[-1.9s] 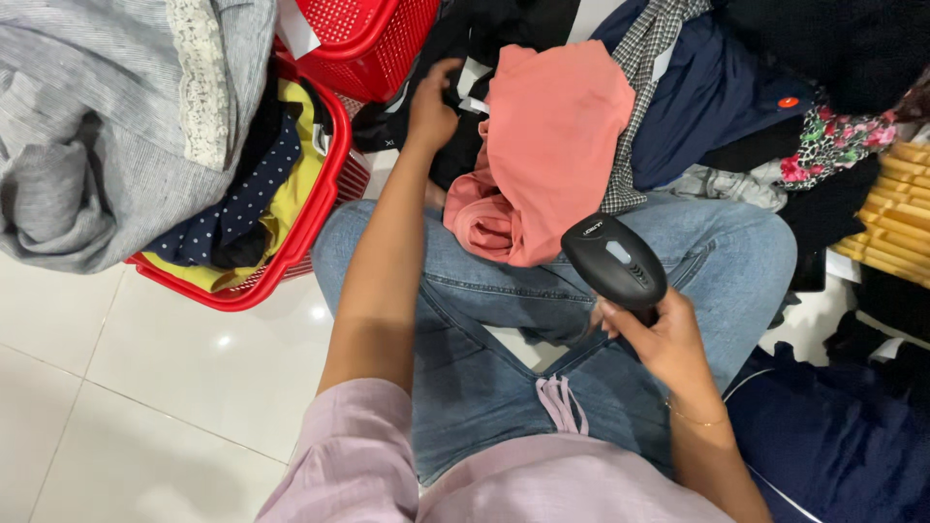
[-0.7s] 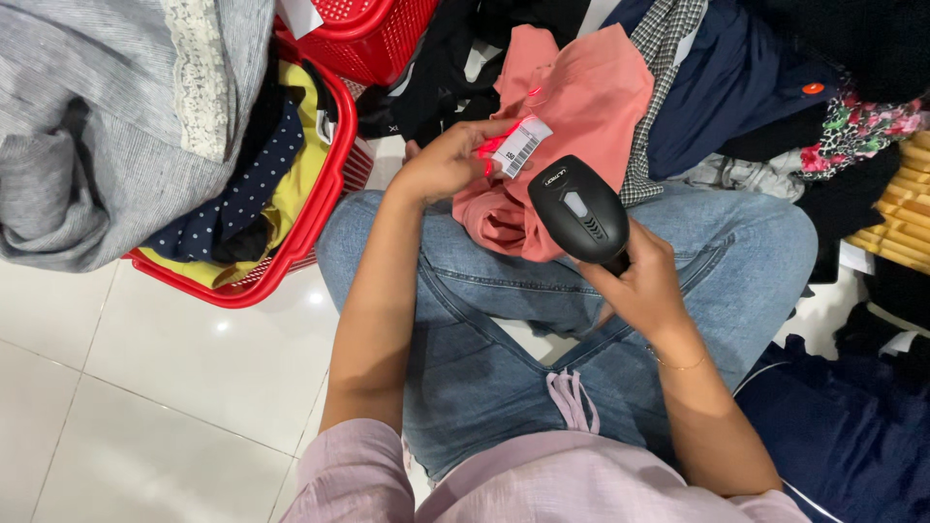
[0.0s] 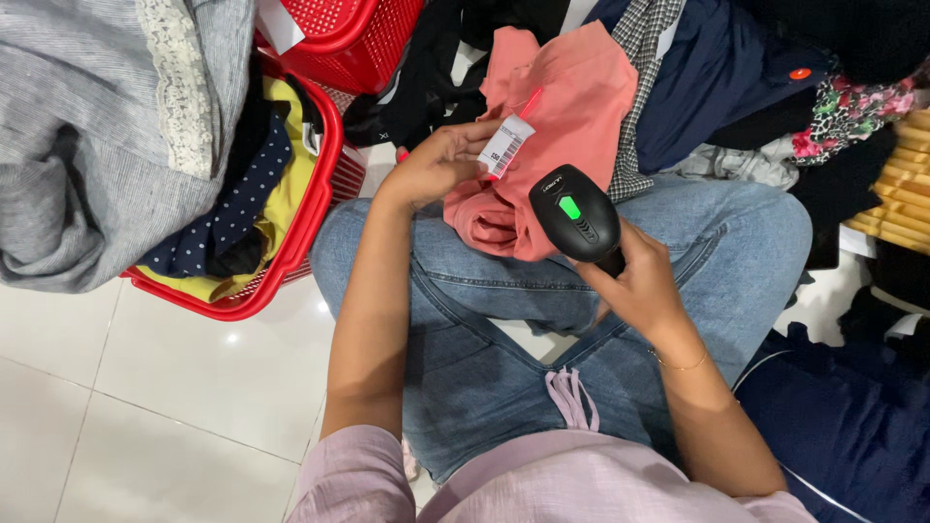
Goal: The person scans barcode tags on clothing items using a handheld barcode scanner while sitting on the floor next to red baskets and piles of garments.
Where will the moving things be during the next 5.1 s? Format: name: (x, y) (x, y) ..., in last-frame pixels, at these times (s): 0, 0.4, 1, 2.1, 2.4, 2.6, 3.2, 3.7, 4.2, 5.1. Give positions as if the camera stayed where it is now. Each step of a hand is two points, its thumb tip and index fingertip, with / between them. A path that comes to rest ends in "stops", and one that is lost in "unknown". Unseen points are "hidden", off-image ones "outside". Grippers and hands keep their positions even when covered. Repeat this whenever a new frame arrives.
black handheld barcode scanner: (575, 216) (604, 231) (626, 239) (612, 234) (600, 242) (608, 244) (634, 243) (641, 250) (627, 250) (622, 247)
salmon pink garment: (552, 134) (552, 136) (547, 134) (242, 148) (140, 153) (182, 155) (189, 174) stops
black and white checkered garment: (641, 73) (641, 73) (641, 73) (641, 73) (641, 73) (641, 73) (641, 73) (702, 22) (723, 5) (671, 42)
left hand: (497, 178)/(521, 127) (485, 190)/(493, 117) (511, 260)/(530, 196) unknown
right hand: (574, 265)/(589, 245) (601, 285)/(616, 262) (620, 289)/(634, 275) (609, 283)/(621, 274) (598, 294)/(609, 271) (600, 295)/(611, 270) (622, 293)/(635, 282) (629, 297)/(637, 282) (617, 299)/(627, 279) (611, 295)/(628, 296)

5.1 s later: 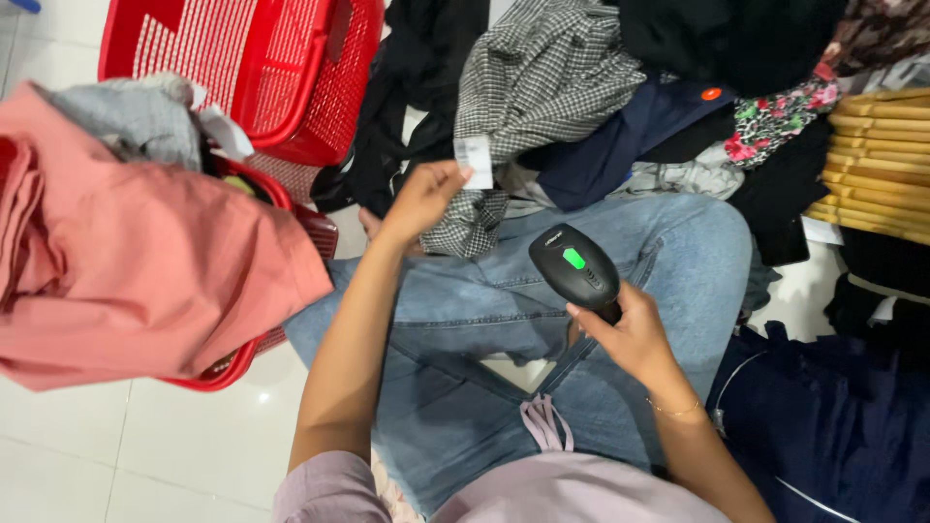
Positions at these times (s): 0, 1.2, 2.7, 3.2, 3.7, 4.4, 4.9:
black handheld barcode scanner: (575, 269) (543, 236) (593, 259) (565, 264) (538, 273) (576, 254) (611, 268)
black and white checkered garment: (535, 94) (540, 114) (550, 80) (279, 152) (159, 283) (191, 280) (191, 280)
left hand: (474, 178)/(475, 200) (491, 189)/(499, 212) (493, 97)/(504, 51) (146, 197)/(67, 176) outside (331, 162)/(264, 118) (605, 82)/(632, 50)
right hand: (573, 317)/(589, 316) (541, 282)/(553, 261) (587, 304)/(598, 285) (566, 308)/(578, 309) (542, 318)/(552, 307) (574, 301)/(583, 292) (601, 314)/(611, 303)

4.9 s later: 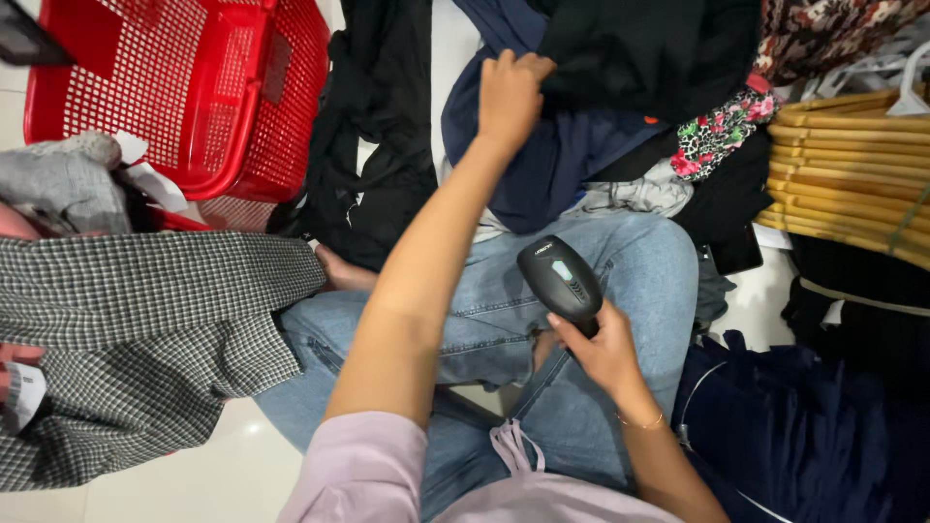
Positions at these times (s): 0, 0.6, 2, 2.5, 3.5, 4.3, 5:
black handheld barcode scanner: (561, 280) (540, 275) (559, 277) (548, 287) (533, 293) (505, 301) (503, 304)
black garment: (647, 55) (465, 124) (415, 164) (407, 179) (386, 221) (373, 231) (374, 231)
left hand: (541, 97)/(563, 66) (350, 221)/(330, 229) (361, 217)/(307, 190) (488, 169)/(511, 129) (457, 272)/(444, 269) (433, 281)/(434, 273) (432, 285)/(437, 273)
right hand: (554, 327)/(564, 316) (536, 320)/(548, 318) (548, 323)/(554, 325) (542, 335)/(550, 327) (527, 336)/(535, 344) (510, 350)/(519, 328) (510, 349)/(515, 326)

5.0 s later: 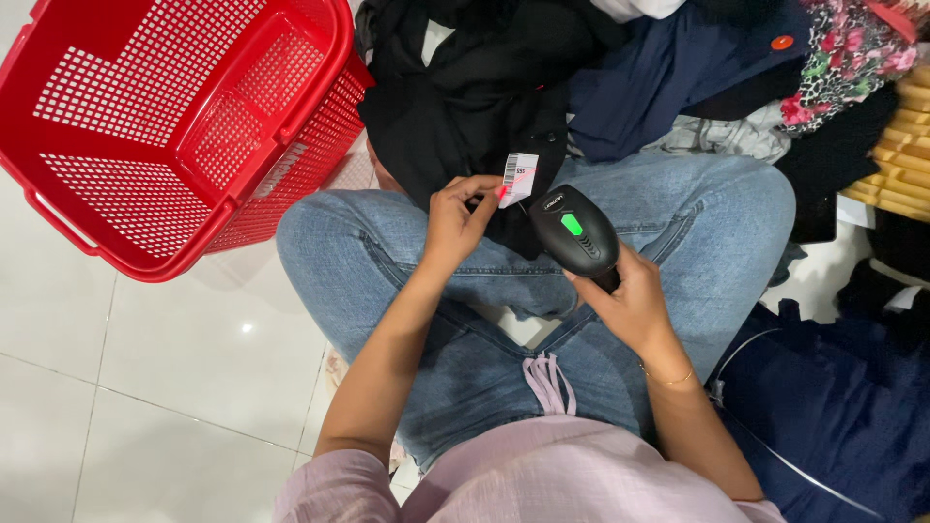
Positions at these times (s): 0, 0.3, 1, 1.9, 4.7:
black handheld barcode scanner: (575, 232) (582, 233) (600, 234) (591, 232) (600, 239)
black garment: (472, 116) (473, 116) (477, 104) (440, 103) (203, 106)
left hand: (500, 200)/(509, 187) (504, 197)/(509, 188) (488, 178)/(500, 179) (377, 151)/(359, 117) outside
right hand: (573, 280)/(584, 258) (581, 283)/(592, 264) (591, 286)/(609, 261) (590, 280)/(602, 270) (593, 288)/(600, 275)

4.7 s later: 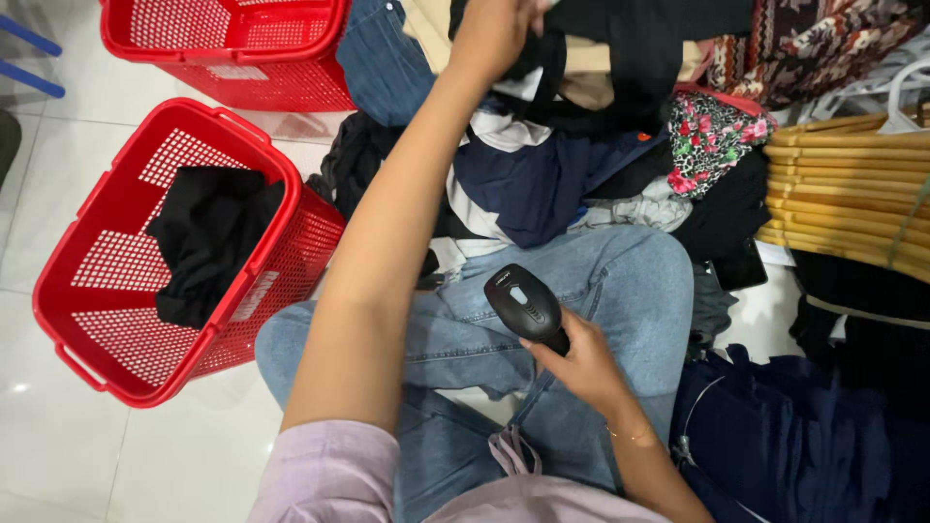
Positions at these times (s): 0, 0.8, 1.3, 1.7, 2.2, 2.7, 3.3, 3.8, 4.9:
black handheld barcode scanner: (525, 305) (488, 317) (460, 325) (469, 325) (502, 318) (538, 296) (517, 304) (526, 301) (515, 304)
black garment with white tags: (581, 58) (465, 258) (469, 257) (465, 258) (482, 254) (417, 269) (83, 298) (186, 267) (176, 267)
beige garment: (581, 70) (581, 70) (581, 70) (581, 70) (581, 70) (581, 70) (581, 70) (581, 70) (396, 229)
left hand: outside/(546, 32) (399, 259)/(431, 285) (392, 258)/(437, 298) (387, 258)/(430, 303) (475, 311)/(422, 243) (362, 272)/(358, 263) (136, 270)/(140, 266) (257, 347)/(248, 271) (371, 250)/(364, 223)
right hand: (527, 350)/(532, 337) (497, 363)/(501, 338) (475, 361)/(471, 333) (481, 364)/(478, 333) (513, 366)/(520, 341) (541, 341)/(550, 341) (523, 347)/(531, 348) (532, 346)/(543, 346) (522, 346)/(532, 343)

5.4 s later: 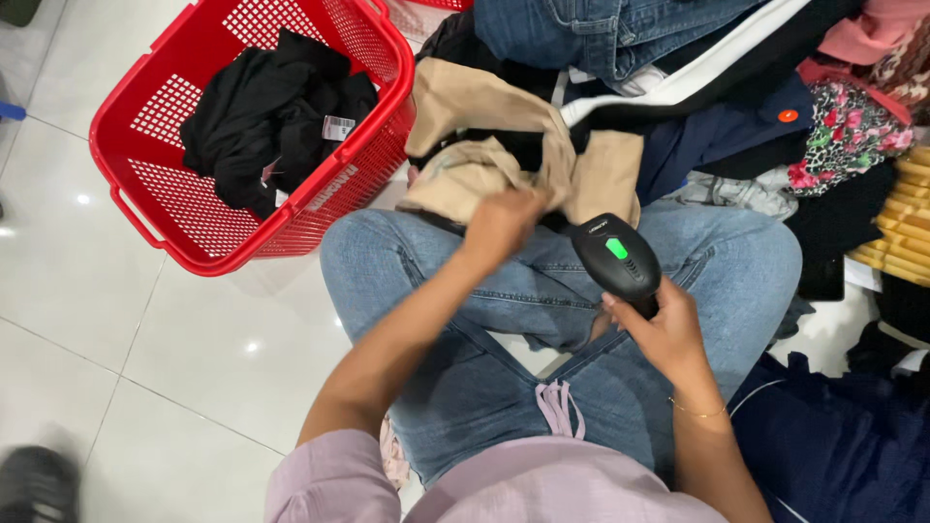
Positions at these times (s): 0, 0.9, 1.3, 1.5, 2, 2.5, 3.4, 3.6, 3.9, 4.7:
black handheld barcode scanner: (618, 259) (612, 263) (626, 260) (625, 259) (621, 260) (602, 261) (564, 261) (540, 243) (524, 238) (548, 247)
beige garment: (516, 163) (507, 163) (511, 139) (481, 130) (489, 166) (481, 170) (498, 150) (495, 143) stops
left hand: (541, 215)/(548, 209) (505, 191)/(483, 116) (465, 98)/(472, 83) (423, 63)/(417, 73) (521, 168)/(535, 176) (441, 210)/(450, 190) (482, 211)/(495, 178) (479, 226)/(490, 179) (479, 227)/(488, 178) (464, 212)/(476, 173)
right hand: (609, 306)/(624, 305) (605, 310)/(620, 302) (616, 308)/(629, 301) (615, 306)/(625, 296) (612, 308)/(620, 301) (598, 309)/(607, 306) (564, 305)/(568, 284) (539, 291)/(546, 267) (529, 281)/(532, 261) (547, 296)/(557, 270)

